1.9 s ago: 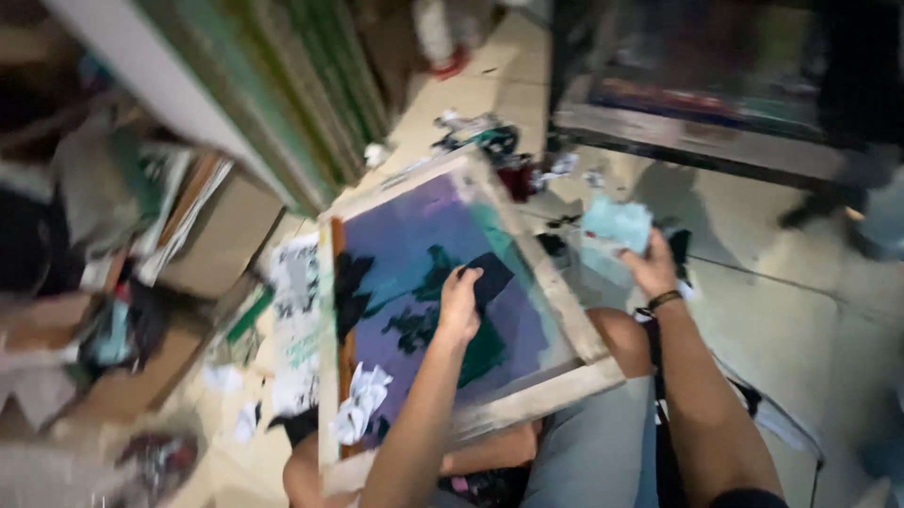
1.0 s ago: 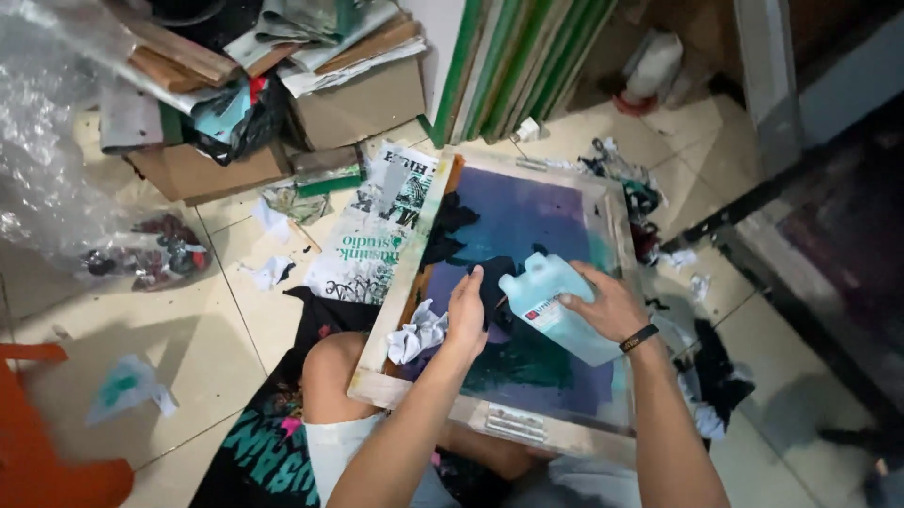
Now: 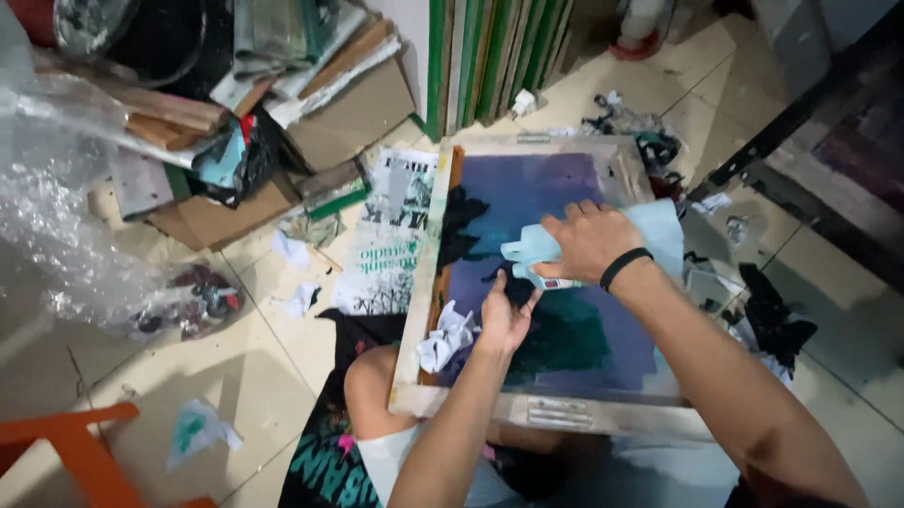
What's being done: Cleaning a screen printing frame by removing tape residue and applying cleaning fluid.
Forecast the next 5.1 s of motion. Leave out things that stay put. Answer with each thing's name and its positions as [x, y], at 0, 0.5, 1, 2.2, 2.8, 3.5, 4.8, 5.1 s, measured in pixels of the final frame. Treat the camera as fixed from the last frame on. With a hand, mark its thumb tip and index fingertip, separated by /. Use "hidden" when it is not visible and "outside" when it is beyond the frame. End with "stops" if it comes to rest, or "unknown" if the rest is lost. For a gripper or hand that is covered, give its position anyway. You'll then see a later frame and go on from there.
pale blue plastic bottle: [605, 247] [618, 254] [621, 248] [630, 250] [613, 235] [568, 250] [623, 185] [620, 182]
small black cloth: [514, 288] [525, 284] [526, 278] [530, 282] [524, 282] [506, 298] [547, 277] [545, 277]
left hand: [502, 267]/[517, 269] [506, 260]/[523, 262] [505, 260]/[521, 260] [511, 260]/[525, 268] [515, 261]/[528, 255] [485, 252]/[517, 251] [544, 274]/[547, 267] [546, 276]/[551, 266]
right hand: [532, 266]/[552, 223] [552, 252]/[600, 225] [551, 246]/[602, 223] [554, 238]/[597, 218] [519, 266]/[555, 220] [515, 327]/[514, 319] [692, 141]/[655, 157] [690, 133]/[653, 151]

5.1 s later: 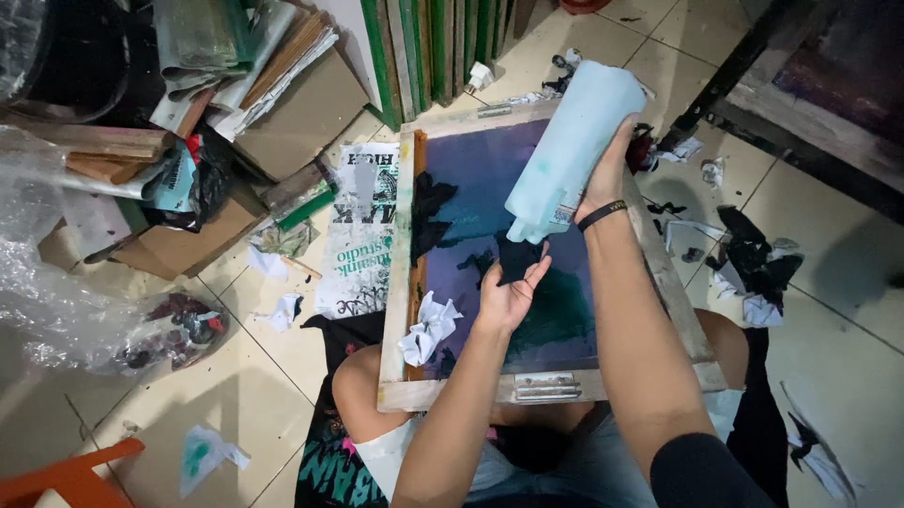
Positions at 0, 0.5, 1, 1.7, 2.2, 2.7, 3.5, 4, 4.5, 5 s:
pale blue plastic bottle: [573, 150] [565, 157] [520, 174] [535, 171] [546, 175] [560, 170] [637, 180] [728, 165] [693, 245] [729, 242]
small black cloth: [518, 257] [523, 259] [519, 268] [518, 263] [520, 266] [522, 264] [566, 231] [720, 184] [686, 241] [593, 210]
left hand: [520, 256]/[523, 245] [524, 253]/[524, 241] [513, 257]/[515, 245] [473, 238]/[517, 232] [480, 236]/[522, 233] [507, 246]/[525, 248] [562, 216]/[564, 222] [728, 157]/[717, 166] [685, 222]/[678, 229] [572, 200]/[570, 207]
right hand: [632, 89]/[606, 112] [605, 94]/[588, 105] [563, 129]/[526, 162] [587, 129]/[552, 136] [587, 129]/[574, 111] [609, 122]/[594, 115] [671, 158]/[625, 158] [761, 177]/[735, 168] [775, 251]/[760, 254] [616, 213]/[615, 203]

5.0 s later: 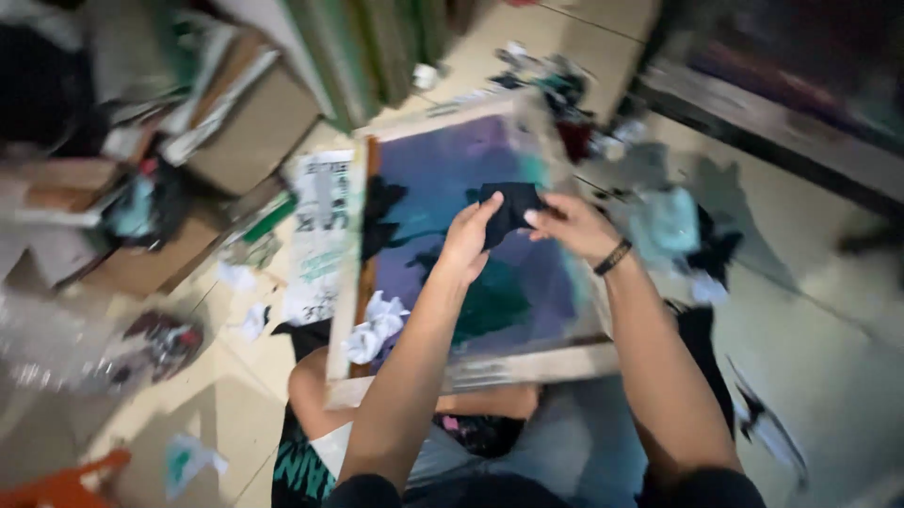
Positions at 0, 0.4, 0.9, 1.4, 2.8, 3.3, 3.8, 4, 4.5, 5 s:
small black cloth: [510, 209] [420, 228] [418, 253] [450, 233] [507, 251] [511, 254] [510, 258] [506, 256] [503, 252] [500, 259]
left hand: [488, 200]/[493, 206] [402, 231]/[391, 198] [394, 235]/[408, 227] [445, 239]/[439, 207] [465, 272]/[474, 260] [465, 265]/[474, 254] [466, 267]/[479, 259] [474, 274]/[484, 265] [473, 274]/[478, 265] [482, 274]/[489, 262]
right hand: [526, 211]/[531, 200] [446, 216]/[431, 219] [439, 248]/[433, 252] [461, 229]/[455, 233] [503, 261]/[507, 242] [508, 262]/[509, 261] [508, 260]/[507, 255] [507, 257]/[506, 256] [506, 253]/[501, 251] [502, 260]/[495, 254]

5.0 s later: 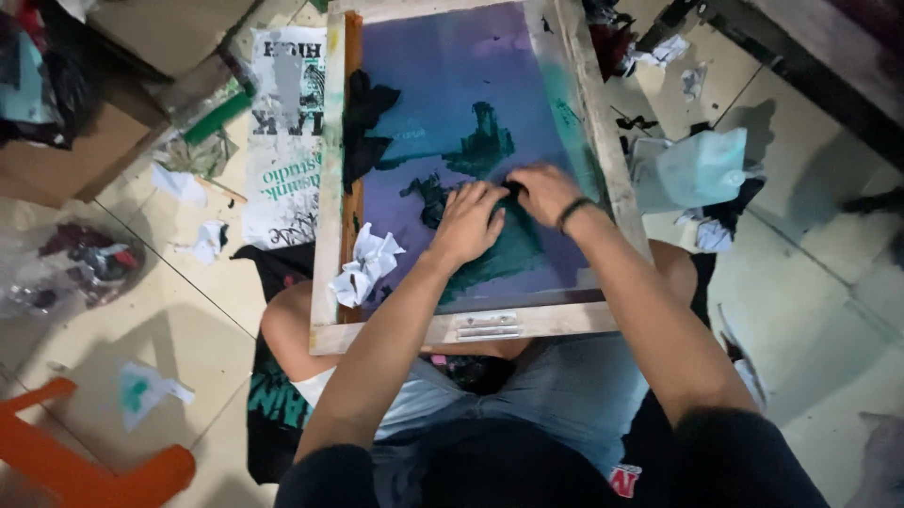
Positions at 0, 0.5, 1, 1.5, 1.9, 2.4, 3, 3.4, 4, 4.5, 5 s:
small black cloth: [514, 189] [525, 209] [521, 215] [531, 220] [533, 262] [526, 257] [539, 256] [512, 194] [520, 217] [517, 198] [512, 172]
right hand: [517, 191]/[508, 183] [529, 210]/[521, 205] [526, 224]/[522, 217] [528, 230]/[523, 223] [536, 267]/[529, 264] [531, 260]/[525, 256] [539, 269]/[531, 257] [516, 198]/[509, 190] [528, 223]/[530, 226] [522, 204]/[524, 208] [516, 171]/[513, 172]

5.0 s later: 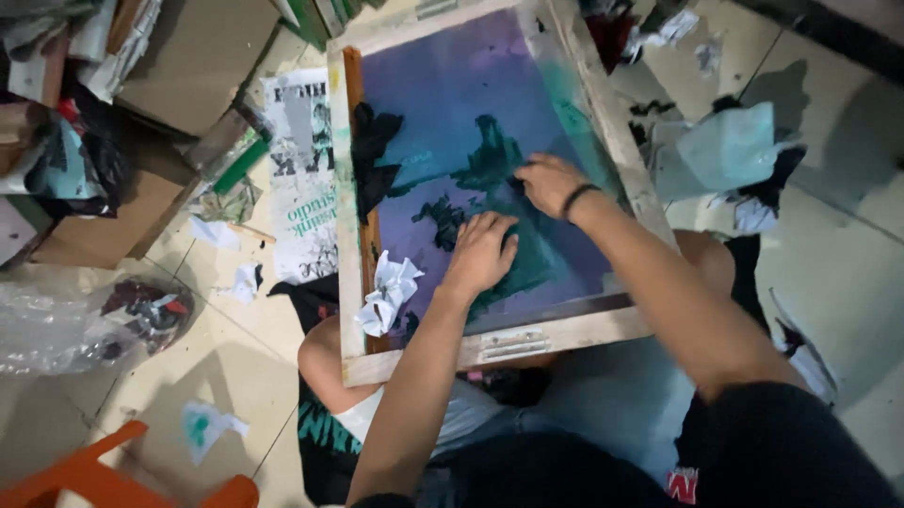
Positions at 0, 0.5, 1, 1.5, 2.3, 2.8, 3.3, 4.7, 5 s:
small black cloth: [520, 182] [512, 190] [521, 193] [541, 229] [515, 196] [517, 193] [536, 222] [525, 210] [544, 255]
left hand: [513, 237]/[517, 223] [515, 236]/[509, 207] [519, 237]/[506, 210] [524, 240]/[514, 210] [513, 242]/[503, 216] [512, 241]/[500, 214] [513, 241]/[502, 212] [432, 197]/[458, 190] [388, 232]/[393, 215]
right hand: [524, 181]/[521, 182] [517, 191]/[513, 184] [527, 194]/[521, 186] [549, 233]/[546, 233] [521, 197]/[514, 197] [525, 192]/[516, 191] [543, 229]/[536, 224] [524, 201]/[513, 200] [558, 249]/[550, 248]

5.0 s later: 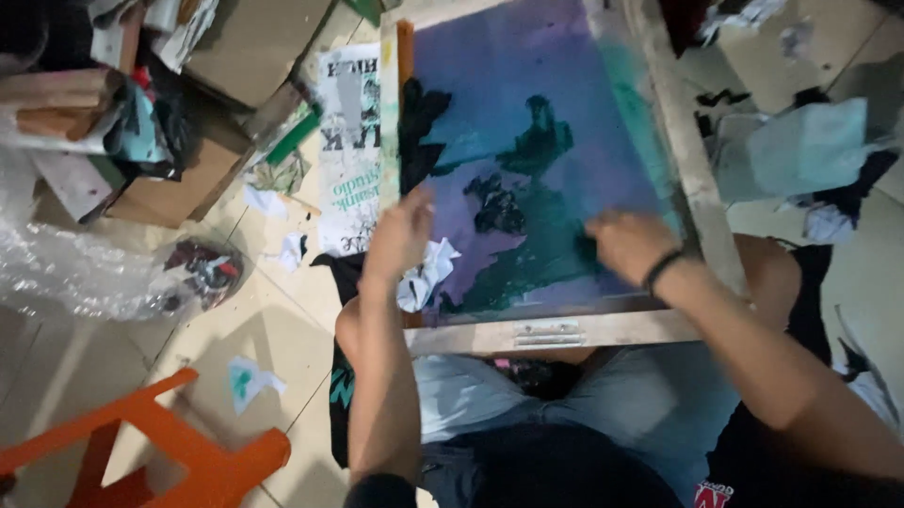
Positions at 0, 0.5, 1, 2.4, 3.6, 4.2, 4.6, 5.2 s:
small black cloth: [588, 247] [607, 242] [585, 217] [575, 193] [588, 232] [578, 201] [578, 223] [584, 217]
crumpled black rag: [417, 159] [421, 152] [417, 178] [425, 206] [432, 207] [437, 206] [434, 206] [426, 194]
left hand: [431, 211]/[437, 194] [415, 175]/[429, 153] [408, 144]/[402, 153] [472, 190]/[476, 181] [476, 193]/[482, 188] [479, 195]/[485, 189] [490, 195]/[494, 187] [486, 193]/[492, 175]
right hand: [603, 242]/[594, 240] [608, 248]/[608, 234] [591, 218]/[596, 221] [585, 178]/[568, 189] [597, 235]/[589, 228] [582, 202]/[576, 195] [590, 227]/[583, 217] [592, 221]/[587, 211]

